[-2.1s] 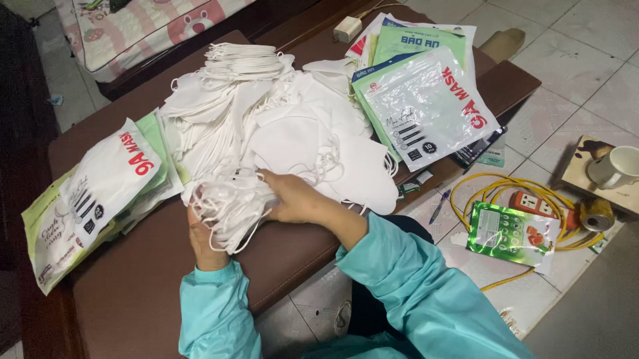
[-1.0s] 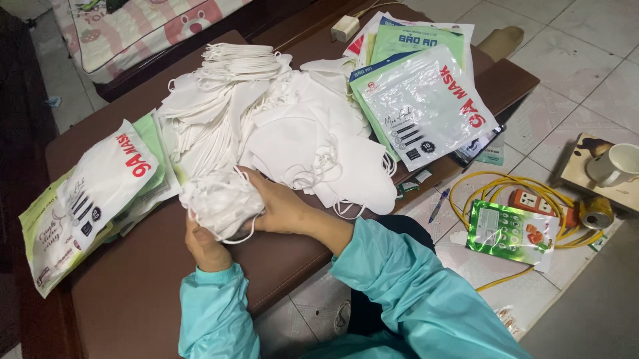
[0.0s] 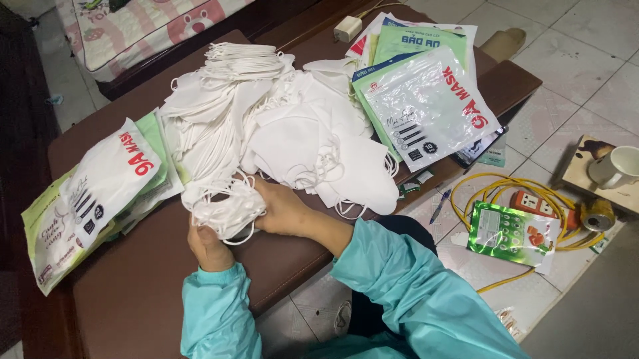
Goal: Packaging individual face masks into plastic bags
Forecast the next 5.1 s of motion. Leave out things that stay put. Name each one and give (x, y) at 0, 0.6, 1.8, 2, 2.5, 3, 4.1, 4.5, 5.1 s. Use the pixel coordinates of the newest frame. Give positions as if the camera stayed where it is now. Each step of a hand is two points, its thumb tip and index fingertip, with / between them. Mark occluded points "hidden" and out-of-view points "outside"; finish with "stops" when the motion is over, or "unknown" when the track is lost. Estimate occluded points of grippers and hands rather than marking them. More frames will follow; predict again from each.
stack of white face masks: (227, 207) (226, 208) (217, 214) stops
left hand: (204, 224)/(205, 194) (203, 225)/(204, 197) (208, 203)/(218, 187) (210, 205)/(221, 189) (209, 205)/(218, 189) (201, 206)/(212, 192) stops
right hand: (243, 219)/(237, 178) (239, 222)/(238, 192) (246, 208)/(240, 187) (247, 207)/(240, 188) (244, 217)/(234, 191) (246, 206)/(242, 193) (241, 203)/(235, 200) (245, 197)/(235, 195) (239, 210)/(235, 193)

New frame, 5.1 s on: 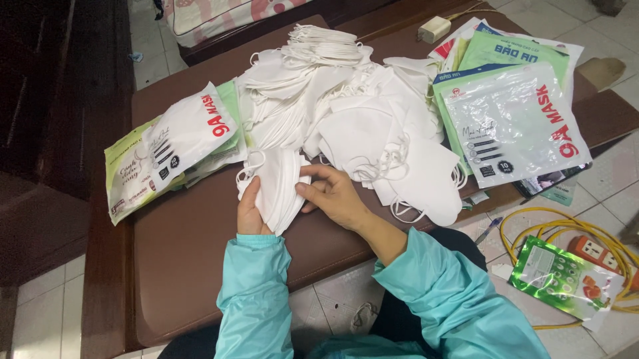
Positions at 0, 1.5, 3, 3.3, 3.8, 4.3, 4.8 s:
stack of white face masks: (278, 187) (279, 188) (290, 184) (286, 183) (276, 187) (266, 240) (245, 287)
white 9A MASK plastic bag: (515, 125) (515, 125) (515, 125) (515, 125) (511, 128) (491, 112) (271, 237)
left hand: (263, 176)/(274, 167) (263, 173)/(274, 165) (305, 208)/(285, 177) (300, 204)/(280, 185) (289, 197)/(270, 183) (269, 253)/(255, 229) (243, 305)/(239, 285)
right hand: (298, 188)/(297, 171) (302, 181)/(304, 163) (320, 203)/(310, 149) (316, 203)/(310, 155) (551, 153)/(593, 176) (538, 155)/(549, 144) (300, 205)/(298, 177)

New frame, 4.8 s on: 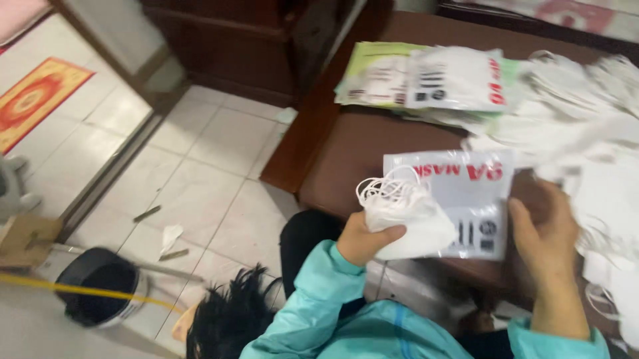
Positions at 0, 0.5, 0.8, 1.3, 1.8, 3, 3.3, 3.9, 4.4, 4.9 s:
stack of white face masks: (407, 219) (459, 232) (528, 226) (564, 231) (563, 233) (491, 220) (485, 216) (492, 230) (490, 237) (477, 211)
white 9A MASK plastic bag: (451, 202) (460, 167) (457, 176) (473, 203) (451, 190) (433, 183) (435, 182) (433, 192) (443, 196) (444, 194)
left hand: (402, 230)/(397, 213) (442, 252)/(445, 225) (413, 211)/(412, 212) (458, 249)/(468, 236) (448, 227)/(442, 225) (466, 221)/(464, 211) (461, 210)/(461, 204) (460, 217)/(460, 210) (475, 232)/(484, 220) (478, 236)/(492, 226)
right hand: (516, 202)/(537, 180) (458, 245)/(456, 215) (530, 234)/(552, 219) (567, 233)/(587, 220) (575, 244)/(591, 223) (494, 238)/(544, 202) (476, 230)/(474, 208) (489, 231)/(538, 215) (481, 225)/(490, 231) (464, 228)/(465, 226)

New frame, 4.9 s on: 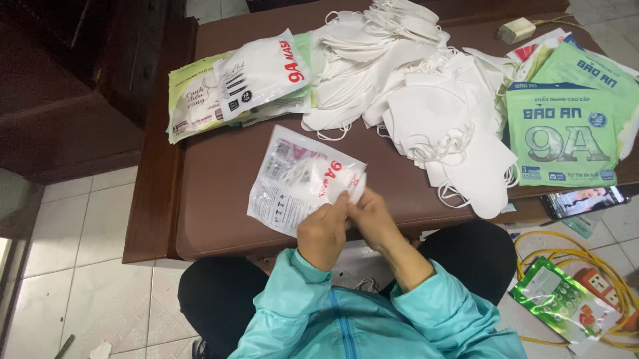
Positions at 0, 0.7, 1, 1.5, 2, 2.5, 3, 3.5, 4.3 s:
stack of white face masks: (334, 183) (325, 245) (297, 230) (347, 193) (329, 174) (209, 162) (150, 97) (194, 92) (196, 92)
white 9A MASK plastic bag: (306, 182) (343, 243) (314, 217) (362, 181) (344, 163) (219, 152) (163, 86) (205, 85) (207, 88)
white 9A MASK plastic bag: (262, 73) (262, 73) (262, 73) (262, 73) (262, 73) (262, 73) (261, 75) (282, 69) (284, 67)
left hand: (340, 209)/(346, 193) (335, 245)/(304, 198) (283, 219)/(278, 211) (275, 259)/(270, 255) (258, 257)/(235, 258) (221, 185)/(216, 174) (158, 104)/(153, 108) (206, 96)/(171, 101) (300, 137)/(288, 117)
right hand: (338, 202)/(339, 198) (347, 207)/(345, 204) (407, 163)/(397, 145) (381, 183)/(384, 161) (365, 164)/(366, 142) (261, 130)/(255, 109) (284, 94)/(254, 70) (292, 91)/(271, 72) (467, 134)/(478, 110)

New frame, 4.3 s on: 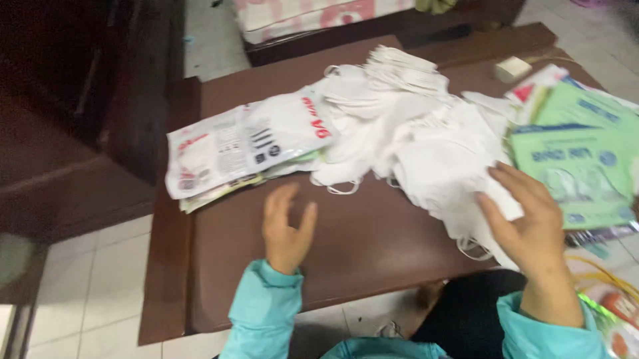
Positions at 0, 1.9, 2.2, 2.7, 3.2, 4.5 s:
small stack of white face masks: hidden (434, 165) (434, 165) (424, 174) (396, 170) (401, 182)
left hand: (310, 206)/(297, 187) (426, 168)/(402, 144) (416, 166)/(392, 144) (390, 160)/(387, 153) (366, 165)/(374, 152) (382, 173)/(379, 161)
right hand: (481, 196)/(490, 173) outside/(551, 356) (478, 269)/(481, 243) (481, 158)/(491, 140) (457, 167)/(472, 147) (465, 170)/(478, 152)

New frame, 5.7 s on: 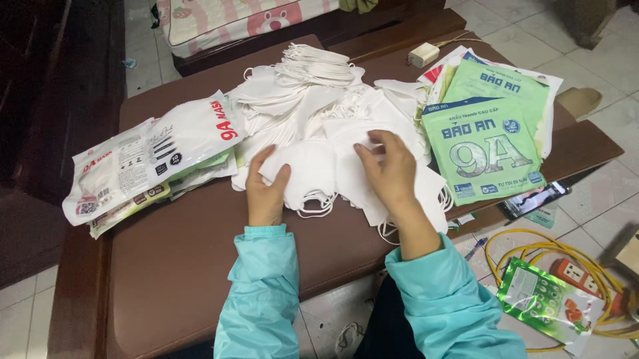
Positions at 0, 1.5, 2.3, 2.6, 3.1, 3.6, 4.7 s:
small stack of white face masks: (306, 175) (307, 178) (304, 178) (305, 178) (296, 179) (306, 181) (311, 188)
left hand: (288, 166)/(270, 148) (283, 170)/(282, 162) (283, 167)/(269, 151) (280, 169)/(276, 161) (274, 169)/(270, 161) (283, 171)/(279, 163) (283, 168)/(289, 166)
right hand: (355, 151)/(367, 135) (396, 137)/(399, 133) (381, 147)/(397, 126) (384, 151)/(391, 142) (394, 140)/(397, 131) (384, 163)/(386, 146) (333, 180)/(334, 167)

